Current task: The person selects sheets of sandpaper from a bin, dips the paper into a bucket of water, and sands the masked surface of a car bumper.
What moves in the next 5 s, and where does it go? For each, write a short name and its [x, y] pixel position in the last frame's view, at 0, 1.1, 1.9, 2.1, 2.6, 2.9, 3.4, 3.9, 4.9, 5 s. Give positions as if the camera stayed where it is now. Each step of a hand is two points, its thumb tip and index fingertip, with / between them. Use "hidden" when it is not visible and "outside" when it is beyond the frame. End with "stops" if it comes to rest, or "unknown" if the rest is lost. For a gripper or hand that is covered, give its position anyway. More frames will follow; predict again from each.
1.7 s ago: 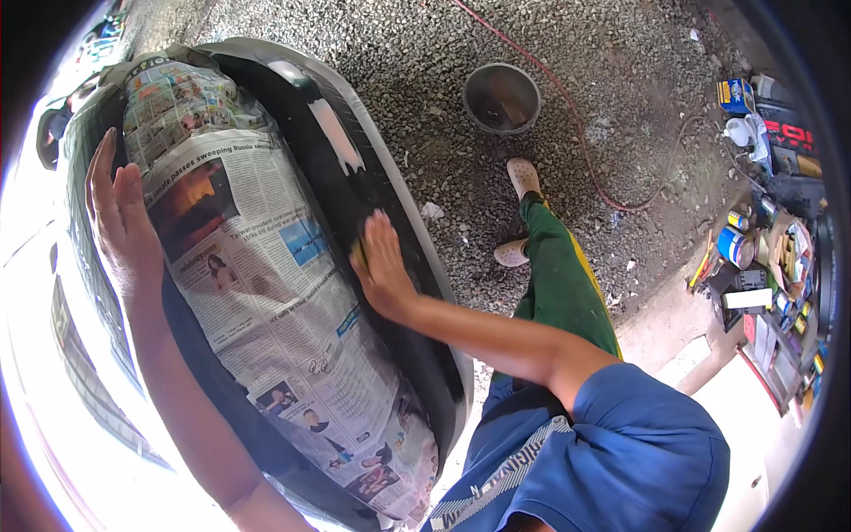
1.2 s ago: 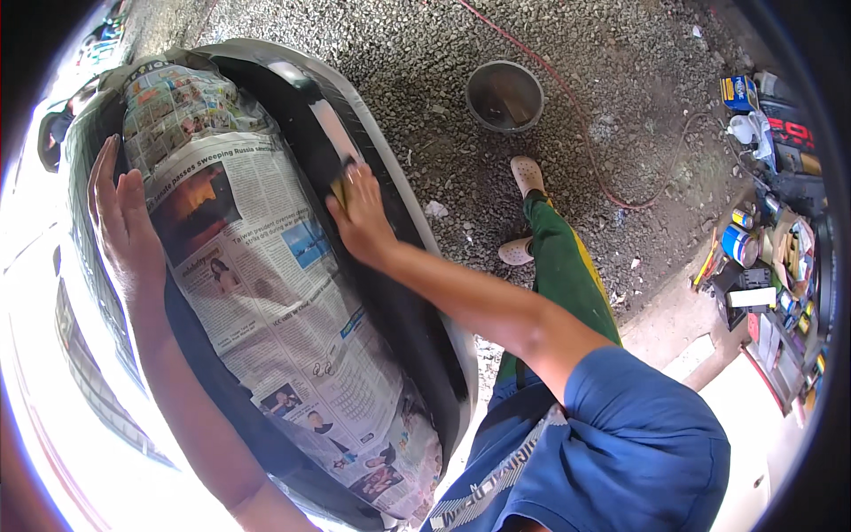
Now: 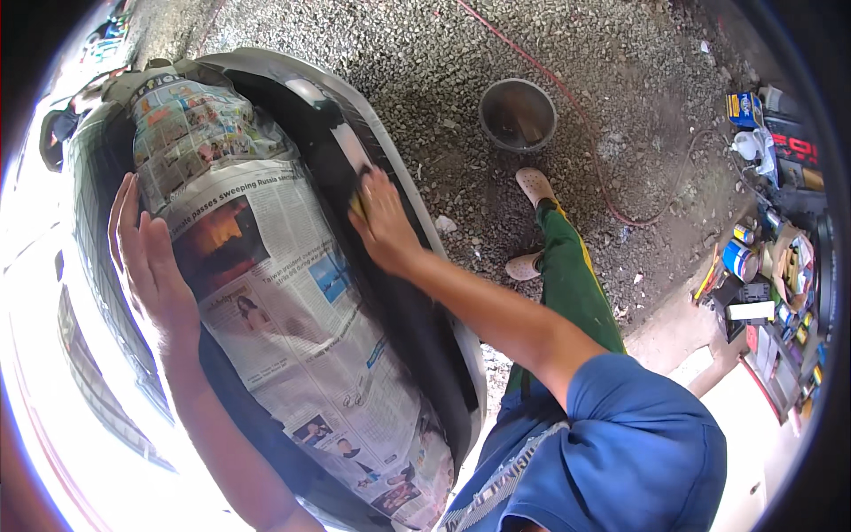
black sandpaper with yellow backing: [368, 199] [386, 211] [374, 205] [366, 128] [372, 164] [381, 203] [349, 169] [350, 190] [370, 222] [360, 209]
right hand: [352, 215]/[369, 177] [369, 224]/[389, 191] [351, 204]/[373, 171] [345, 139]/[373, 123] [356, 168]/[377, 146] [362, 219]/[382, 180] [335, 191]/[354, 152] [331, 195]/[346, 155] [351, 231]/[358, 186] [343, 216]/[352, 171]

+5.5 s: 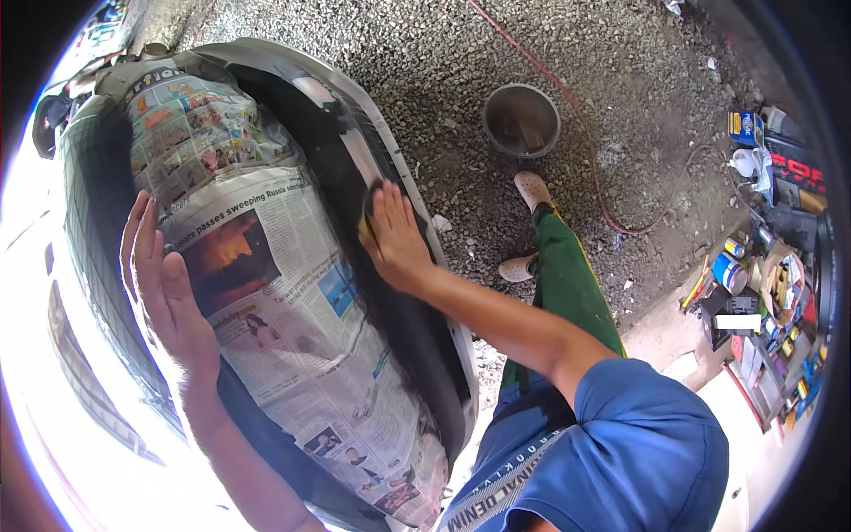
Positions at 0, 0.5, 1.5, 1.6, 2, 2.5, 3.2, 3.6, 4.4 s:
black sandpaper with yellow backing: [379, 214] [354, 175] [356, 200] [359, 207] [380, 243] [388, 242] [489, 273] [755, 226] hidden
left hand: [160, 252]/[150, 199] [164, 237]/[152, 184] [162, 242]/[154, 187] [163, 243]/[154, 189] [165, 244]/[151, 192] [165, 243]/[150, 194] [189, 225]/[165, 177] [224, 223]/[186, 173] unknown
right hand: [357, 222]/[377, 180] [352, 202]/[358, 155] [338, 210]/[357, 169] [342, 220]/[360, 178] [363, 251]/[373, 208] [373, 254]/[382, 212] [482, 294]/[488, 245] [774, 239]/[762, 218] unknown

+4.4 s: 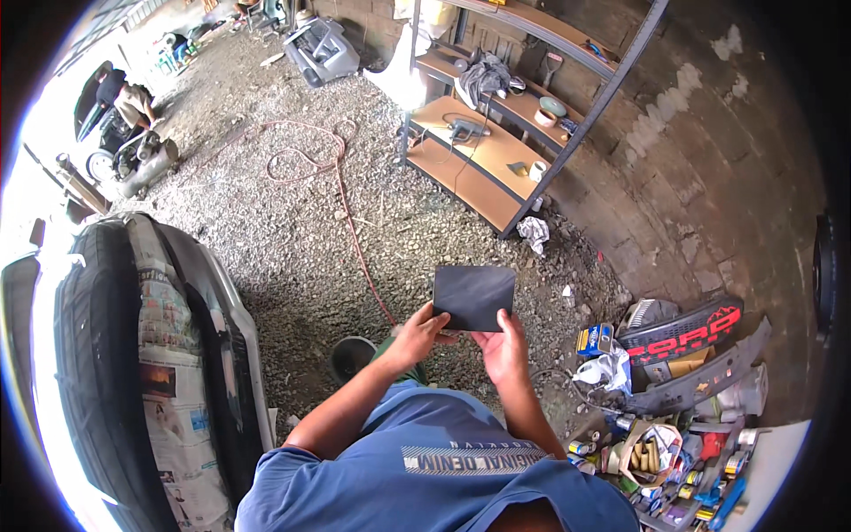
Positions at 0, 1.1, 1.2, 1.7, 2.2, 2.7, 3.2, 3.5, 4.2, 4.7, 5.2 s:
black sandpaper with yellow backing: [473, 298] [286, 149] [271, 153] [240, 185] [258, 294] [265, 353] [232, 353] [237, 390] [229, 366] [236, 385] [241, 397]
left hand: [444, 313]/[451, 303] [269, 149]/[266, 152] [265, 152]/[265, 154] [239, 196]/[242, 195] [255, 308]/[256, 307] [258, 375]/[269, 389] [217, 361]/[235, 376] [221, 394]/[241, 407] [219, 378]/[235, 391] [222, 396]/[234, 414] [222, 396]/[233, 414]
right hand: [505, 311]/[499, 301] [309, 140]/[308, 145] [290, 140]/[290, 146] [251, 173]/[250, 179] [291, 208]/[295, 207] [122, 244]/[119, 254] [109, 288]/[95, 319] [109, 289]/[95, 321] unknown

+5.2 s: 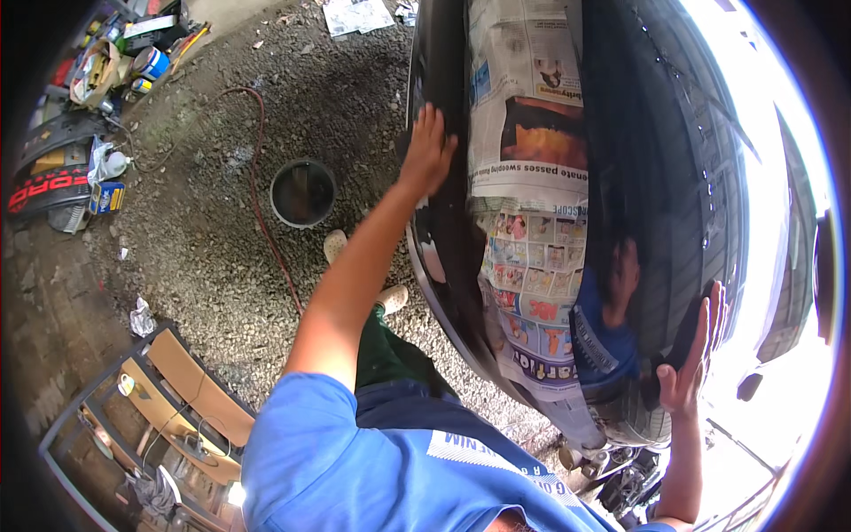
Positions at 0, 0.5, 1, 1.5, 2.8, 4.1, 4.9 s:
black sandpaper with yellow backing: [419, 141] [425, 245] [415, 189] [422, 224] [421, 204] [412, 192] [409, 191]
left hand: [455, 145]/[439, 114] [457, 233]/[435, 201] [439, 185]/[416, 169] [445, 218]/[423, 196] [445, 195]/[423, 177] [437, 190]/[418, 169] [438, 198]/[420, 171]

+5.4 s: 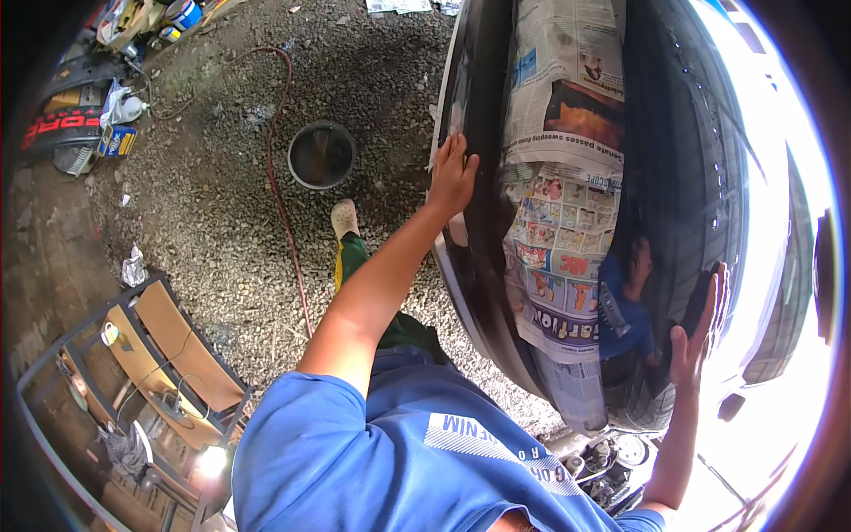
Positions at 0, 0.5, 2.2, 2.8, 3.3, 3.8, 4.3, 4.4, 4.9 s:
black sandpaper with yellow backing: [448, 162] [451, 129] [452, 179] [461, 121] [351, 165] [221, 261] [115, 245] [108, 240] [95, 144]
left hand: [475, 164]/[461, 138] [479, 127]/[463, 104] [482, 152]/[460, 133] [462, 110]/[445, 93] [327, 138]/[347, 132] [189, 254]/[217, 220] [96, 230]/[119, 232] [84, 225]/[108, 217] [97, 149]/[104, 146]

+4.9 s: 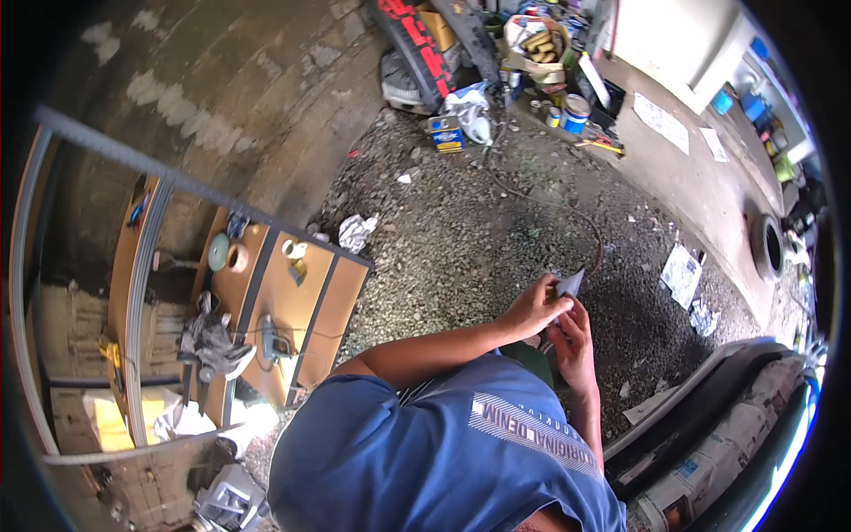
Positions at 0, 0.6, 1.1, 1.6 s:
black sandpaper with yellow backing: [566, 291] [649, 299] [668, 298] [652, 291]
left hand: [565, 301]/[558, 290] [644, 285]/[648, 273] [663, 277]/[666, 277] [672, 270]/[676, 279]
right hand: [553, 332]/[554, 311] [646, 311]/[644, 305] [678, 325]/[683, 326] [653, 320]/[659, 319]

